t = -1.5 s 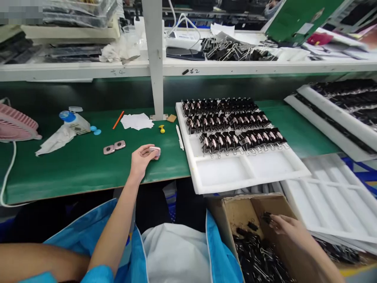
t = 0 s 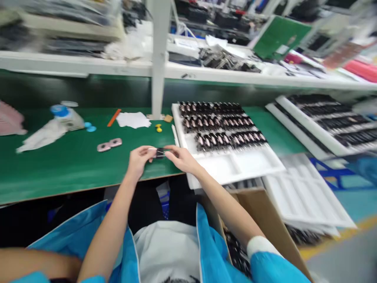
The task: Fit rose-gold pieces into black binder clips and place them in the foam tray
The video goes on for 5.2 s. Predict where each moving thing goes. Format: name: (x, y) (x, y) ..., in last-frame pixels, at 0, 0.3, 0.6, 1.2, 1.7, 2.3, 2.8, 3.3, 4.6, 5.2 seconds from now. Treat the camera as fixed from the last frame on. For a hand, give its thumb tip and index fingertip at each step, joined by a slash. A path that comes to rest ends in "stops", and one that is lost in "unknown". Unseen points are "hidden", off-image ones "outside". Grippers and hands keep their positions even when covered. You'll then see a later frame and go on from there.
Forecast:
rose-gold square piece: (153, 152) (152, 146) (155, 142) (156, 150) (153, 151) (153, 154) (154, 157) (173, 162) hidden hidden
rose-gold square piece: (115, 142) (115, 142) (115, 142) (115, 142) (115, 142) (115, 142) (115, 142) (115, 142) hidden (158, 148)
black binder clip: (160, 153) (157, 150) (156, 150) (152, 158) (151, 157) (147, 161) (146, 158) (166, 160) hidden hidden
black binder clip: hidden hidden hidden (257, 196) (169, 144) (165, 154) (161, 156) (181, 164) hidden hidden
left hand: (156, 151)/(154, 149) (157, 147)/(152, 140) (161, 143)/(153, 143) (160, 149)/(159, 149) (158, 153)/(157, 147) (154, 155)/(154, 151) (158, 158)/(159, 152) (154, 152)/(155, 144) unknown

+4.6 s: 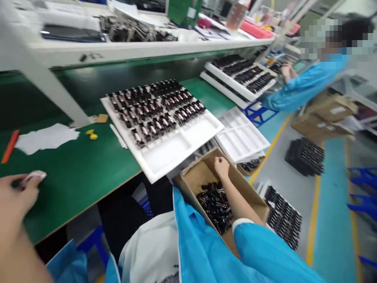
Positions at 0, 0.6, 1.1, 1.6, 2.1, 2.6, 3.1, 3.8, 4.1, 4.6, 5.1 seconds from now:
rose-gold square piece: hidden (96, 164) (100, 172) (91, 175) (90, 177) (101, 178) (99, 176) (77, 173) (79, 172) (98, 173) (100, 178)
black binder clip: hidden hidden (189, 150) (107, 165) (114, 166) (117, 169) (113, 170) (84, 182) (86, 182) (97, 184) (97, 187)
black binder clip: hidden hidden hidden hidden hidden hidden hidden hidden hidden (186, 172) (119, 172)

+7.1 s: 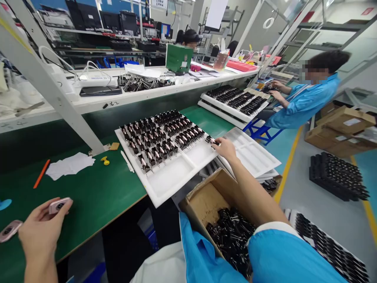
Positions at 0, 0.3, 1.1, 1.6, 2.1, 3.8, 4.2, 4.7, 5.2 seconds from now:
rose-gold square piece: (59, 205) (85, 194) (99, 194) (99, 195) (100, 197) (93, 203) (82, 200) (85, 199) (88, 198)
black binder clip: hidden hidden hidden (199, 195) (202, 198) (99, 200) (92, 199) (92, 202) (92, 205)
left hand: (77, 201)/(64, 197) (93, 196)/(86, 189) (106, 195)/(97, 190) (106, 195)/(98, 191) (104, 196)/(99, 193) (91, 205)/(92, 199) (87, 201)/(83, 194) unknown
right hand: (213, 144)/(214, 142) (236, 156)/(235, 153) (220, 213)/(221, 215) (202, 199)/(204, 197) (207, 199)/(205, 202) (102, 196)/(103, 196) (178, 177)/(175, 175) (209, 232)/(210, 226) (214, 213)/(216, 217)

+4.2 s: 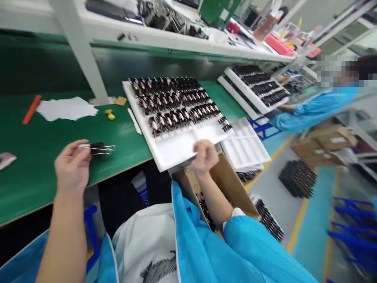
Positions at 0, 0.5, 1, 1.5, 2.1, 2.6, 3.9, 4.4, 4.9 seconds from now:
rose-gold square piece: (84, 148) (88, 148) (91, 148) (94, 148) (102, 153) (105, 157) (146, 154) (224, 123) (225, 124)
rose-gold square piece: (6, 160) (6, 160) (6, 160) (6, 160) (6, 160) (6, 160) hidden (61, 138) (71, 142)
black binder clip: (97, 149) (97, 152) (97, 155) (97, 158) (99, 163) (99, 164) (136, 152) (221, 120) (222, 120)
black binder clip: hidden hidden (202, 187) (225, 138) (115, 140) (123, 152) (155, 154) (227, 127) (227, 127)
right hand: (196, 146)/(190, 145) (195, 198)/(196, 193) (204, 184)/(204, 188) (227, 147)/(219, 147) (115, 143)/(122, 146) (119, 145)/(125, 145) (150, 154)/(149, 148) (227, 129)/(228, 127) (226, 126)/(227, 125)

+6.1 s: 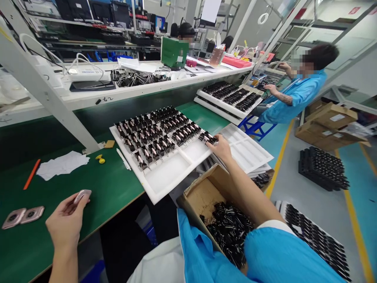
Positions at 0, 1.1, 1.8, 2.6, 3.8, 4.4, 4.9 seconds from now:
rose-gold square piece: (83, 197) (88, 194) (97, 199) (107, 199) (91, 198) (107, 197) (118, 198)
black binder clip: hidden hidden (135, 182) (129, 186) (86, 212) (110, 206) (114, 201)
black binder clip: hidden hidden hidden hidden (211, 205) (124, 188) (118, 197)
left hand: (90, 197)/(80, 193) (92, 194)/(81, 190) (96, 201)/(95, 196) (96, 208)/(98, 199) (100, 195)/(98, 190) (99, 204)/(99, 196) (98, 211)/(101, 199)
right hand: (208, 143)/(213, 138) (204, 210)/(208, 214) (121, 194)/(123, 188) (108, 196)/(106, 194) (211, 201)/(214, 205) (122, 195)/(125, 185) (114, 195)/(113, 196)

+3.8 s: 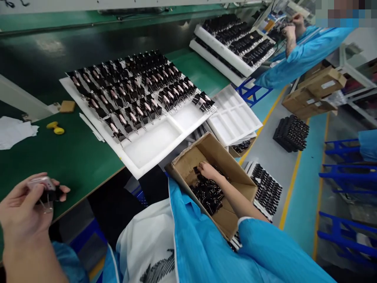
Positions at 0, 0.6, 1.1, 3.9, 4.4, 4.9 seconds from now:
rose-gold square piece: (41, 184) (90, 169) (105, 167) (197, 106) stops
rose-gold square piece: outside outside outside hidden (32, 178) (41, 187)
black binder clip: (52, 193) (90, 179) (95, 174) (192, 104) stops
black binder clip: (197, 170) (91, 168) (89, 176) (200, 112) stops
left hand: (56, 179)/(53, 173) (54, 191)/(56, 179) (53, 200)/(60, 183) unknown
right hand: (197, 168)/(199, 171) (77, 184)/(87, 167) (73, 180)/(77, 178) (216, 138)/(215, 136) unknown

